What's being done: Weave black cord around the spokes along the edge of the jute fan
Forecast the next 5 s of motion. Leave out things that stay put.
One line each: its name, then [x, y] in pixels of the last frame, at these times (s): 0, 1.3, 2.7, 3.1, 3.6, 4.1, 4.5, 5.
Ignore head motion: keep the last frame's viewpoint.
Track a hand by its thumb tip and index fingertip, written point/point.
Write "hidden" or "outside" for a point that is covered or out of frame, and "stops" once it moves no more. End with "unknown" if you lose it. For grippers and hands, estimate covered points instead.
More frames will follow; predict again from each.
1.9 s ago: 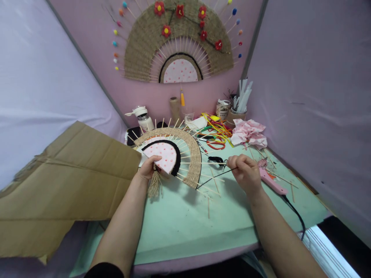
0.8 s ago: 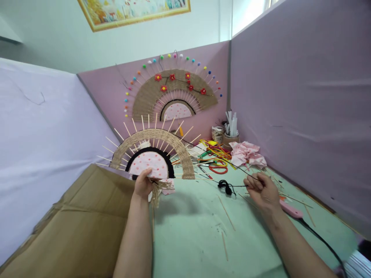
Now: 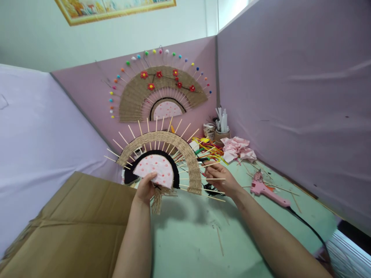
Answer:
woven jute fan with bare spokes: [158, 154] [146, 152] [144, 153] [147, 151] [152, 151] [151, 153] [150, 154] [168, 155]
left hand: [157, 173]/[156, 168] [149, 168]/[149, 167] [150, 167]/[149, 168] [152, 166]/[150, 165] [153, 166]/[153, 166] [152, 166]/[152, 168] [150, 168]/[149, 169] [165, 169]/[164, 167]
right hand: [207, 169]/[203, 165] [218, 164]/[213, 166] [210, 172]/[205, 169] [209, 170]/[208, 166] [203, 174]/[200, 174] [211, 170]/[214, 173] [215, 168]/[214, 168] [204, 174]/[205, 179]

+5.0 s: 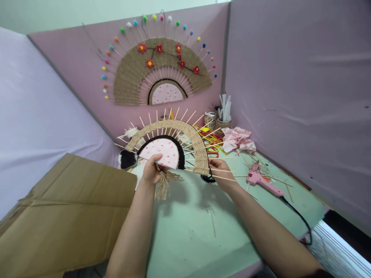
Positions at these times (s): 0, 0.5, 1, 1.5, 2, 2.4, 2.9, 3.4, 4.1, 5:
woven jute fan with bare spokes: [165, 141] [161, 140] [161, 138] [160, 138] [160, 139] [159, 139] [159, 139] [163, 141] [161, 146] [173, 155]
left hand: [162, 155]/[161, 153] [157, 152]/[155, 150] [157, 152]/[155, 151] [156, 153]/[155, 151] [156, 153]/[156, 152] [156, 153]/[155, 152] [155, 153]/[156, 153] [157, 155]/[157, 154] [152, 159]/[153, 154] [160, 165]/[163, 157]
right hand: [203, 162]/[203, 166] [203, 165]/[201, 156] [206, 166]/[206, 155] [203, 165]/[205, 165] [201, 167]/[205, 168] [201, 167]/[204, 167] [206, 162]/[207, 163] [206, 161]/[207, 162] [223, 153]/[221, 153] [209, 159]/[208, 162]

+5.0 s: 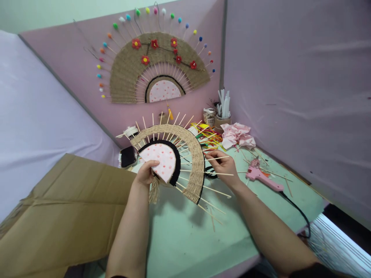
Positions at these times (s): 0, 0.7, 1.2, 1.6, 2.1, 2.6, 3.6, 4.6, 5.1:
woven jute fan with bare spokes: [171, 153] [170, 173] [168, 176] [170, 179] [166, 182] [166, 177] [167, 192] [173, 197] [172, 200]
black cord: [209, 171] [210, 174] [214, 171] [208, 174] [200, 173] [203, 174] [208, 176] [208, 175] [214, 170]
left hand: [159, 164]/[161, 156] [160, 185]/[165, 177] [156, 189]/[159, 181] [155, 192]/[161, 184] [154, 197]/[157, 190] [156, 184]/[156, 179] [152, 186]/[154, 184] [158, 188]/[158, 185] [157, 190]/[158, 187]
right hand: [207, 157]/[206, 159] [214, 171]/[217, 172] [220, 166]/[221, 168] [205, 168]/[208, 171] [197, 171]/[199, 173] [199, 169]/[202, 171] [203, 164]/[205, 166] [201, 168]/[207, 170] [209, 158]/[210, 160]

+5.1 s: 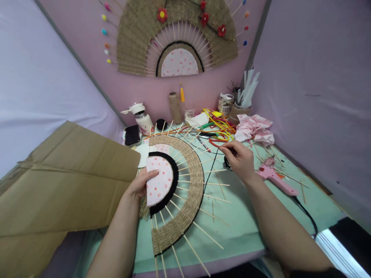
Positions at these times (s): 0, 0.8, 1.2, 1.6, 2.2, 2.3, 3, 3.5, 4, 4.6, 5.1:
woven jute fan with bare spokes: [174, 185] [179, 191] [181, 182] [178, 184] [179, 188] [179, 188] [181, 193] [181, 196] [180, 199] stops
black cord: [225, 161] [212, 157] [220, 158] [224, 159] [226, 171] [225, 172] [219, 176] [220, 173] stops
left hand: [160, 173]/[160, 170] [162, 175]/[165, 172] [163, 168]/[165, 167] [164, 166]/[164, 163] [165, 168]/[166, 165] [165, 168]/[166, 165] [169, 172]/[170, 169] [169, 174]/[171, 170] [170, 177]/[173, 172] stops
right hand: [222, 148]/[222, 150] [210, 155]/[211, 158] [212, 154]/[213, 157] [222, 149]/[220, 149] [221, 148]/[220, 150] [220, 149]/[219, 150] [208, 157]/[208, 159] [213, 153]/[217, 156] [223, 148]/[225, 147] [231, 144]/[229, 142] [229, 144]/[228, 141]

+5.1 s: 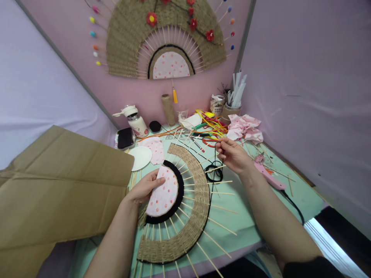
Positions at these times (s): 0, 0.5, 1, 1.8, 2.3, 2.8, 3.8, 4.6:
woven jute fan with bare spokes: [177, 202] [178, 205] [179, 205] [182, 213] [183, 213] [184, 214] [190, 215] [190, 217]
left hand: [166, 180]/[169, 174] [168, 182]/[173, 174] [168, 182]/[173, 174] [173, 188]/[178, 181] [173, 189]/[179, 180] [174, 189]/[180, 180] [192, 157]/[199, 154] [192, 159]/[199, 148]
right hand: [220, 143]/[220, 141] [208, 151]/[206, 147] [207, 152]/[206, 149] [221, 142]/[220, 138] [213, 146]/[213, 142] [199, 159]/[198, 156] [203, 151]/[203, 148] [209, 146]/[208, 141]

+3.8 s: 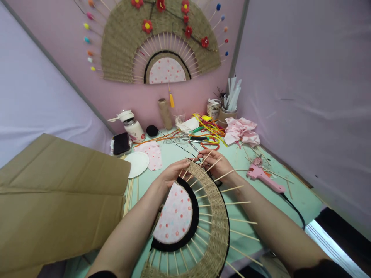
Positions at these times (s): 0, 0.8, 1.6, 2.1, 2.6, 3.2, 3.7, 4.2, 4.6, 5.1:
woven jute fan with bare spokes: [191, 225] [191, 227] [189, 223] [193, 223] [192, 222] [185, 212] stops
black cord: [213, 177] [215, 176] [209, 171] [197, 158] [208, 167] [211, 172] [210, 172] [210, 172] [209, 170] [205, 165]
left hand: [191, 163]/[198, 159] [191, 164]/[198, 153] [187, 163]/[194, 153] [188, 159]/[194, 154] [188, 159]/[191, 157] [178, 153]/[180, 151] [178, 153]/[177, 150] [180, 156]/[184, 148] stops
right hand: [202, 156]/[202, 153] [208, 150]/[206, 146] [186, 148]/[186, 145] [188, 147]/[188, 143] [201, 138]/[200, 134] [190, 156]/[192, 159] [193, 156]/[193, 158] [193, 154]/[192, 155] [197, 143]/[200, 147] [200, 138]/[203, 141]

